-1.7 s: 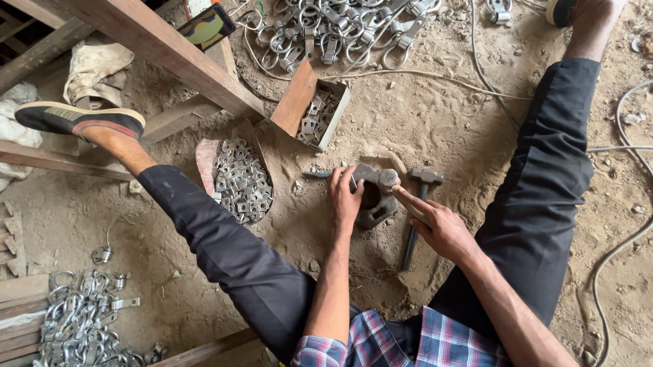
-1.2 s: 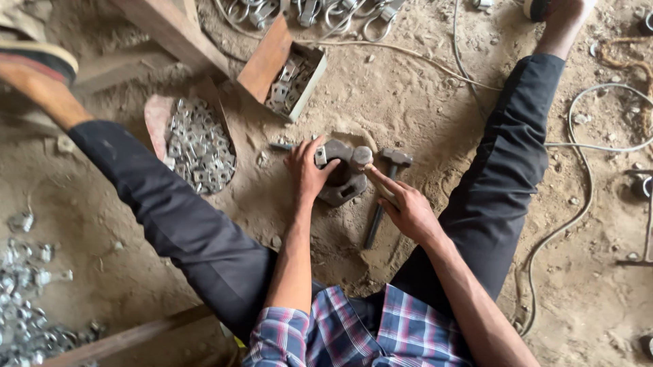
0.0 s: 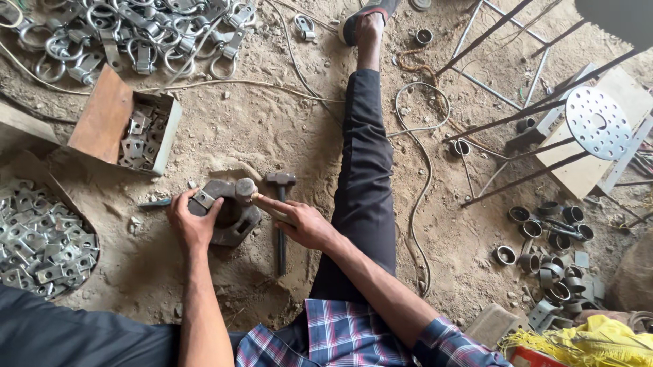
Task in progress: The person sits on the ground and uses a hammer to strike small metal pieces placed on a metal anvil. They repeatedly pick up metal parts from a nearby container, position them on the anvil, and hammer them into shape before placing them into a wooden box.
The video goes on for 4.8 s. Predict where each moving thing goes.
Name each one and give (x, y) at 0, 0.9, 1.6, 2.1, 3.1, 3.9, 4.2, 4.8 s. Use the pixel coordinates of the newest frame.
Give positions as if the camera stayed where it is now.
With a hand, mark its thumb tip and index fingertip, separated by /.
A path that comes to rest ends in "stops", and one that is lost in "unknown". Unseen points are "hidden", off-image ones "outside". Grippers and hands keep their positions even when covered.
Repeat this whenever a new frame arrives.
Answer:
wooden-handled hammer: (255, 198) (229, 173) (215, 195) (233, 186) (220, 184) (206, 205) (210, 202) (190, 148)
left hand: (222, 200)/(197, 192) (171, 214)/(177, 205) (189, 204)/(195, 196) (201, 204)/(208, 196) (191, 212)/(194, 203) (199, 220)/(184, 207) (201, 218)/(193, 204) (175, 213)/(180, 205)
right hand: (275, 226)/(259, 193) (249, 205)/(243, 174) (241, 220)/(219, 190) (251, 210)/(234, 180) (237, 205)/(225, 181) (232, 221)/(206, 200) (235, 221)/(213, 199) (213, 185)/(206, 152)

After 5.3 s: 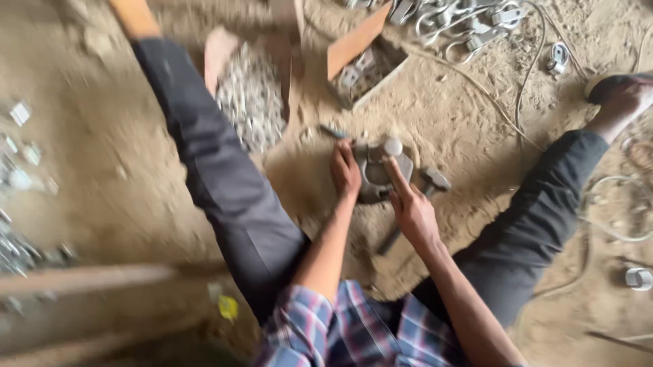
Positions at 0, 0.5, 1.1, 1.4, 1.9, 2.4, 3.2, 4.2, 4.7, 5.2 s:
wooden-handled hammer: (390, 161) (399, 161) (417, 158) (408, 155) (400, 158) (414, 152) (403, 157) (420, 157) (418, 169) (413, 163)
left hand: (345, 144)/(351, 142) (374, 160)/(373, 144) (386, 167)/(380, 147) (379, 165)/(375, 143) (376, 166)/(370, 142) (376, 157)/(366, 137) (370, 165)/(346, 132) (369, 169)/(364, 147) (356, 161)/(351, 141) (354, 152)/(347, 132)
right hand: (391, 195)/(393, 160) (400, 195)/(405, 162) (416, 193)/(422, 158) (408, 187)/(412, 156) (402, 190)/(404, 160) (412, 185)/(423, 155) (400, 182)/(411, 155) (409, 191)/(421, 158) (409, 198)/(426, 164) (411, 199)/(424, 169)

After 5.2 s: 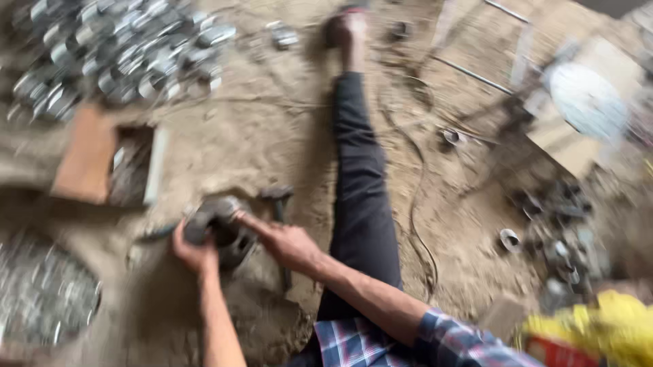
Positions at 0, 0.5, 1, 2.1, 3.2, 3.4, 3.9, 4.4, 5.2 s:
wooden-handled hammer: (237, 215) (243, 233) (243, 233) (240, 235) (243, 233) (244, 232) (242, 234) (246, 233) (247, 228)
left hand: (210, 229)/(187, 220) (222, 244)/(199, 235) (222, 245)/(198, 238) (221, 246)/(198, 238) (222, 244)/(199, 237) (223, 244)/(199, 237) (225, 242)/(201, 235) (225, 243)/(202, 234) (215, 241)/(189, 230)
right hand: (266, 239)/(248, 213) (265, 259)/(242, 225) (263, 262)/(244, 227) (260, 263)/(243, 227) (264, 262)/(247, 226) (264, 261)/(248, 225) (263, 261)/(245, 225) (259, 257)/(247, 224) (258, 256)/(251, 222)

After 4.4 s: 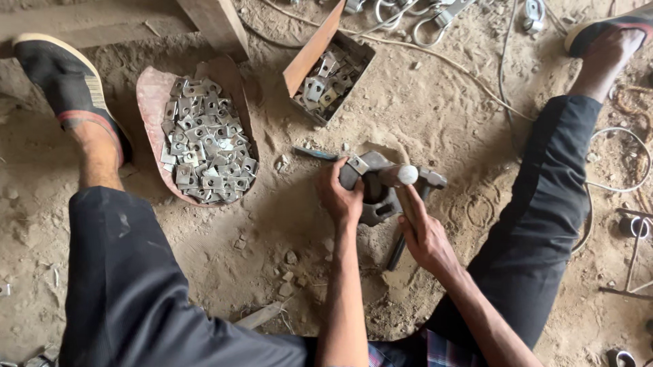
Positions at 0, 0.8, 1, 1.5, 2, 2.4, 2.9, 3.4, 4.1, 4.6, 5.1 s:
wooden-handled hammer: (403, 189) (396, 181) (398, 181) (409, 176) (409, 178) (398, 177) (397, 170) (403, 165) (396, 173) (388, 174) (388, 172)
left hand: (358, 179)/(347, 160) (353, 173)/(342, 150) (357, 174)/(339, 147) (358, 173)/(348, 150) (357, 173)/(345, 152) (365, 168)/(348, 148) (359, 162)/(342, 140) (358, 160)/(350, 142) (355, 168)/(343, 148) (351, 166)/(337, 147) (349, 167)/(338, 146)
right hand: (401, 218)/(411, 182) (391, 213)/(404, 179) (396, 213)/(407, 176) (406, 210)/(420, 173) (409, 208)/(420, 170) (397, 206)/(408, 170) (399, 202)/(414, 165) (411, 200)/(425, 161) (397, 204)/(407, 164) (391, 204)/(398, 169) (391, 202)/(399, 167)

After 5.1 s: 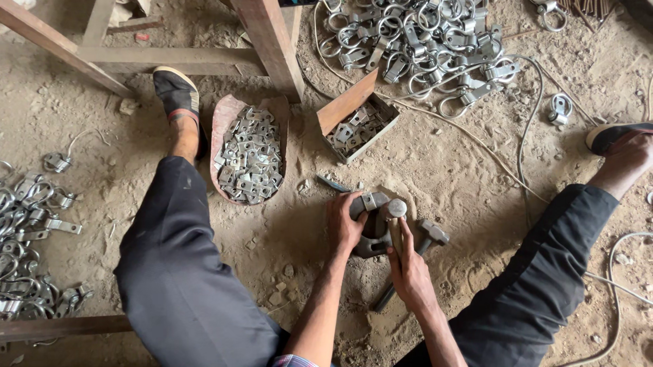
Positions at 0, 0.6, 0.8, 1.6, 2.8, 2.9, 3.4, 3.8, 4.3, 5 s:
wooden-handled hammer: (394, 221) (394, 221) (394, 221) (395, 222) (402, 216) (403, 214) (386, 205) (386, 204) (406, 223) (399, 222)
right hand: (391, 249)/(405, 220) (390, 249)/(405, 218) (390, 249)/(405, 218) (393, 248)/(407, 219) (400, 239)/(408, 218) (401, 240)/(408, 219) (390, 232)/(396, 207) (388, 231)/(395, 208) (407, 248)/(414, 229) (403, 252)/(408, 227)

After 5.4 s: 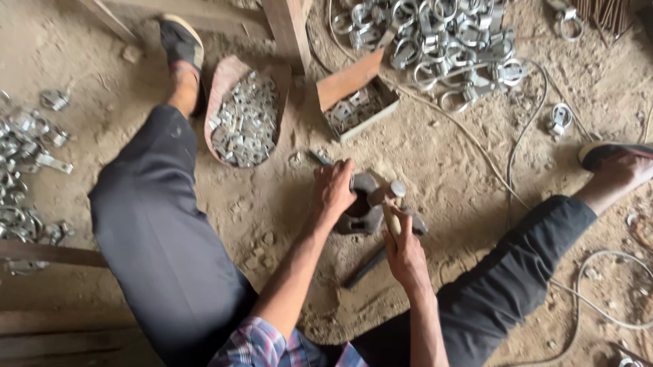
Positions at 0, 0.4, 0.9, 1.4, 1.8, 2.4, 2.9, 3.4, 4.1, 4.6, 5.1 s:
wooden-handled hammer: (389, 203) (389, 204) (395, 202) (392, 201) (394, 199) (379, 187) stops
left hand: (349, 191)/(349, 164) (354, 190)/(363, 163) (365, 191)/(365, 167) (363, 189)/(362, 165) stops
right hand: (386, 231)/(395, 209) (387, 234)/(397, 212) (392, 229)/(401, 208) (391, 226)/(400, 206) (392, 222)/(402, 203) (376, 211)/(387, 192) stops

